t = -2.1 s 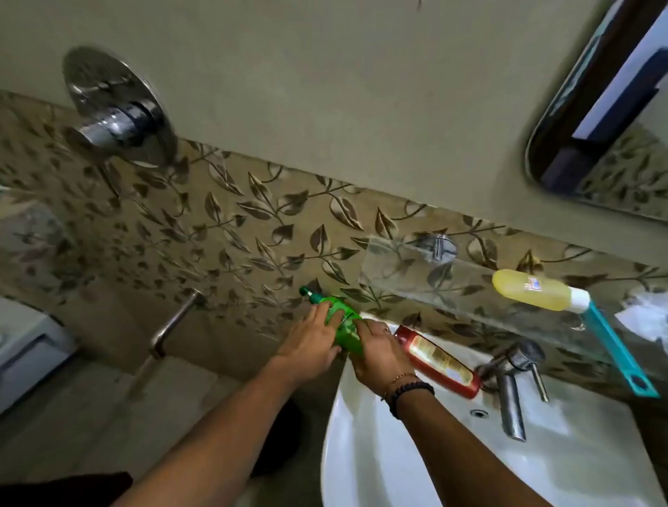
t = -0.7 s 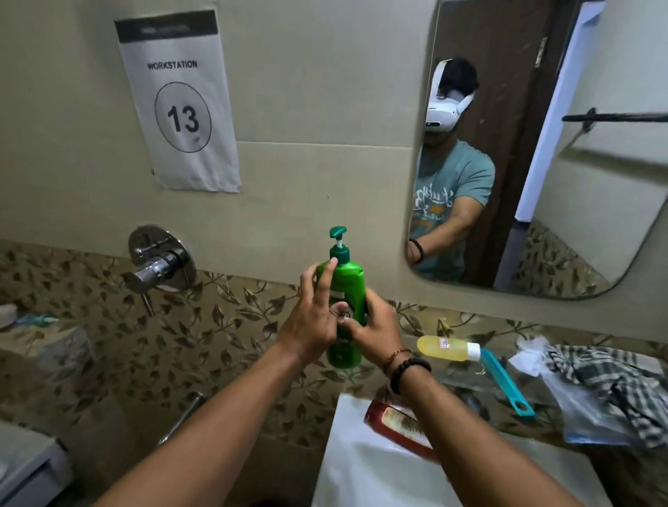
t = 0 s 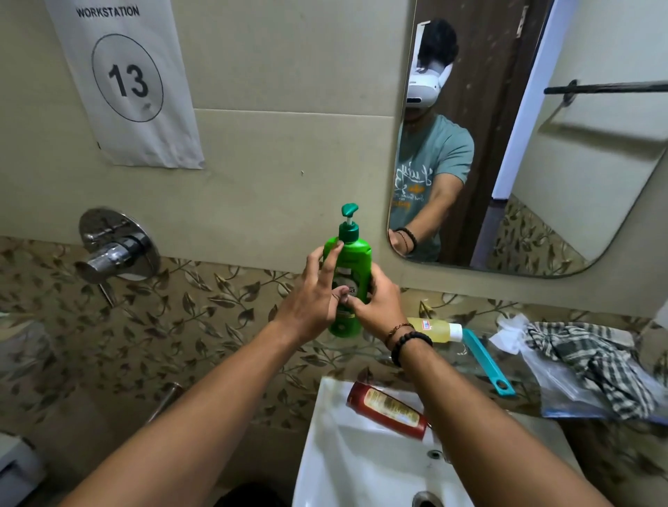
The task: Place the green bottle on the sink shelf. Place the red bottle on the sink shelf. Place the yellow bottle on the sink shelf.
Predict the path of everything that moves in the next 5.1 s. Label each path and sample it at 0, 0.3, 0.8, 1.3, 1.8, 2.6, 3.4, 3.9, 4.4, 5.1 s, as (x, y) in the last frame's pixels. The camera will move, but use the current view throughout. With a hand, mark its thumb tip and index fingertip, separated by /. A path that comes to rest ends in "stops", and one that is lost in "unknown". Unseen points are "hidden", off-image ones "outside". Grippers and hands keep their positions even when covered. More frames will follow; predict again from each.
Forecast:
red bottle: (387, 409) (387, 409) (387, 409) (392, 410) (386, 422) (416, 330) (404, 303) (411, 312) (423, 296) (423, 296)
small yellow bottle: (434, 330) (434, 330) (434, 330) (434, 330) (434, 330) (434, 330) (434, 330) (434, 330) (439, 332) (448, 334)
left hand: (344, 288)/(339, 240) (370, 291)/(359, 248) (404, 390)/(402, 393) (388, 415)/(388, 393) (377, 423)/(383, 398) (417, 321)/(435, 274) (407, 288)/(420, 258) (424, 287)/(435, 250) (466, 314)/(471, 298) (429, 330)/(463, 301)
right hand: (341, 296)/(350, 269) (362, 306)/(369, 272) (412, 376)/(411, 372) (394, 411)/(389, 393) (397, 430)/(390, 407) (400, 357)/(404, 328) (392, 318)/(395, 295) (414, 327)/(408, 300) (451, 327)/(450, 328) (428, 354)/(448, 329)

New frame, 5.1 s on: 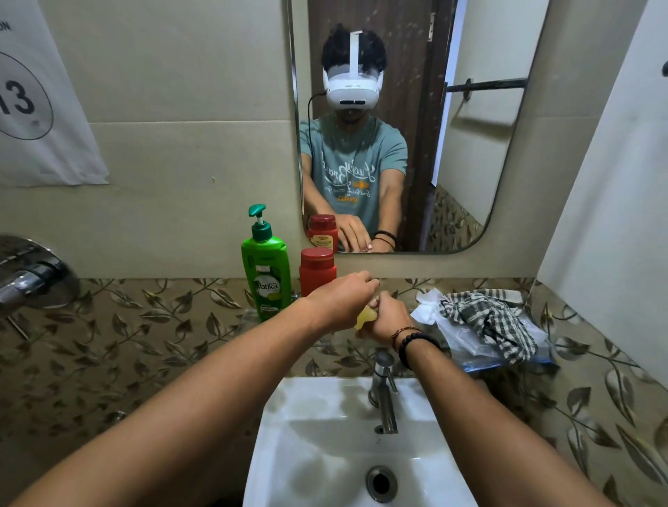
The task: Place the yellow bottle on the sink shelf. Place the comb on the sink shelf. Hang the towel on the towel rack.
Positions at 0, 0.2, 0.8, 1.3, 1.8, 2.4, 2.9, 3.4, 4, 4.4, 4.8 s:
small yellow bottle: (366, 315) (368, 317) (386, 304) (377, 306) (378, 310) (378, 310) (378, 310) (378, 310) hidden hidden hidden
checkered towel: (491, 320) (491, 320) (491, 320) (491, 320) (491, 320) (491, 320) (470, 304) (517, 261) (600, 273) (602, 289) (652, 245)
left hand: (349, 313)/(376, 283) (354, 307)/(377, 283) (374, 295)/(379, 289) (361, 304)/(372, 289) (386, 285)/(404, 277) (379, 351)/(389, 341) (408, 349)/(415, 342) (472, 362)/(483, 339) (582, 214)/(590, 160) outside outside
right hand: (354, 336)/(371, 311) (361, 330)/(369, 323) (370, 323)/(376, 309) (361, 328)/(367, 313) (411, 327)/(408, 314) (397, 332)/(398, 322) (461, 306)/(492, 304) (535, 224)/(561, 254) (646, 121)/(660, 140) outside outside

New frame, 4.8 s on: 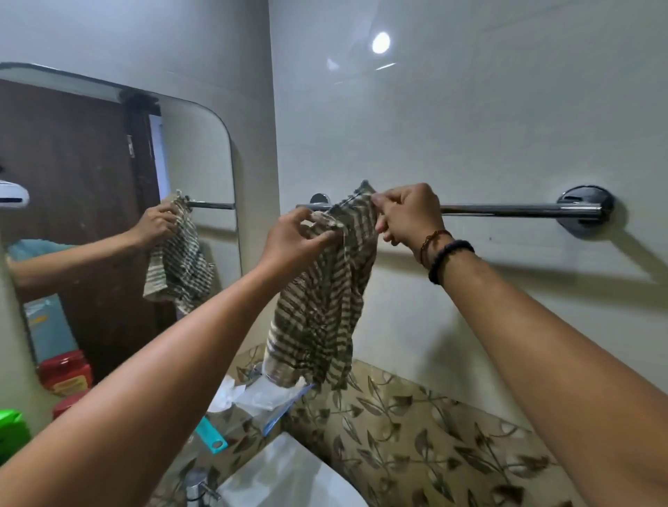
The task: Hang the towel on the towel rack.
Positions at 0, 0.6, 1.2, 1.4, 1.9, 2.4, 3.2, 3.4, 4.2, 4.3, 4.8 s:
checkered towel: (322, 293) (374, 331) (356, 319) (381, 279) (396, 285) (393, 259) (399, 288) (393, 271) (396, 283) stops
left hand: (343, 229)/(330, 225) (366, 220)/(384, 209) (386, 208)/(367, 199) (359, 236)/(358, 230) (322, 191)/(319, 197) (376, 194)/(370, 157) (338, 216)/(341, 203) (338, 186)/(342, 180) (342, 196)/(322, 215) (342, 196)/(323, 215) (353, 188)/(331, 218)
right hand: (374, 194)/(372, 213) (365, 198)/(382, 188) (391, 172)/(380, 145) (401, 164)/(404, 137) (459, 114)/(466, 124) (455, 168)/(471, 132) (451, 202)/(456, 195) (485, 180)/(481, 181) (430, 188)/(475, 216) (425, 186)/(476, 223) (418, 183)/(472, 217)

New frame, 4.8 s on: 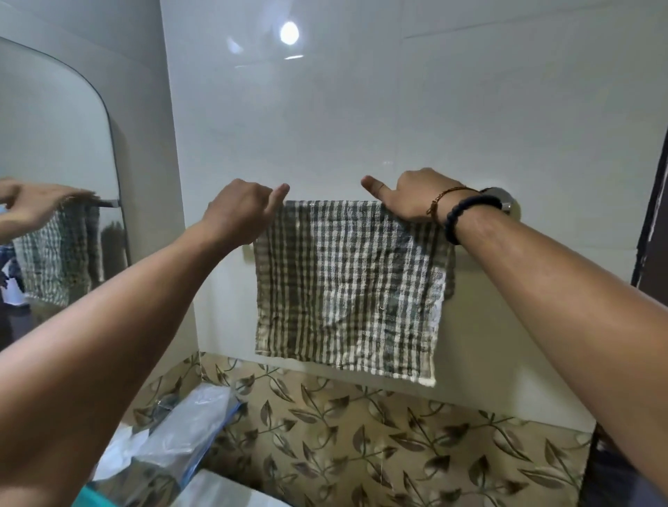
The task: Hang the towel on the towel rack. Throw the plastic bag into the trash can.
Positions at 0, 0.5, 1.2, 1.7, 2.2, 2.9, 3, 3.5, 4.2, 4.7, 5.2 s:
clear plastic zip bag: (190, 429) (190, 429) (190, 429) (190, 429) (190, 429) (208, 402) (206, 401) (178, 411) hidden hidden hidden
crumpled white tissue: (119, 450) (119, 450) (119, 450) (119, 450) (119, 450) (129, 438) (126, 440) (106, 409) hidden hidden hidden
left hand: (284, 183)/(259, 217) (279, 191)/(270, 193) (53, 239)/outside (25, 394)/outside outside (128, 457)/(108, 423) (121, 458)/(103, 428) (104, 414)/(103, 396) unknown
right hand: (359, 180)/(408, 214) (362, 168)/(410, 206) (118, 237)/(144, 204) (104, 401)/(88, 342) (190, 493)/(157, 434) (142, 448)/(125, 430) (138, 445)/(119, 436) (124, 399)/(114, 395) unknown

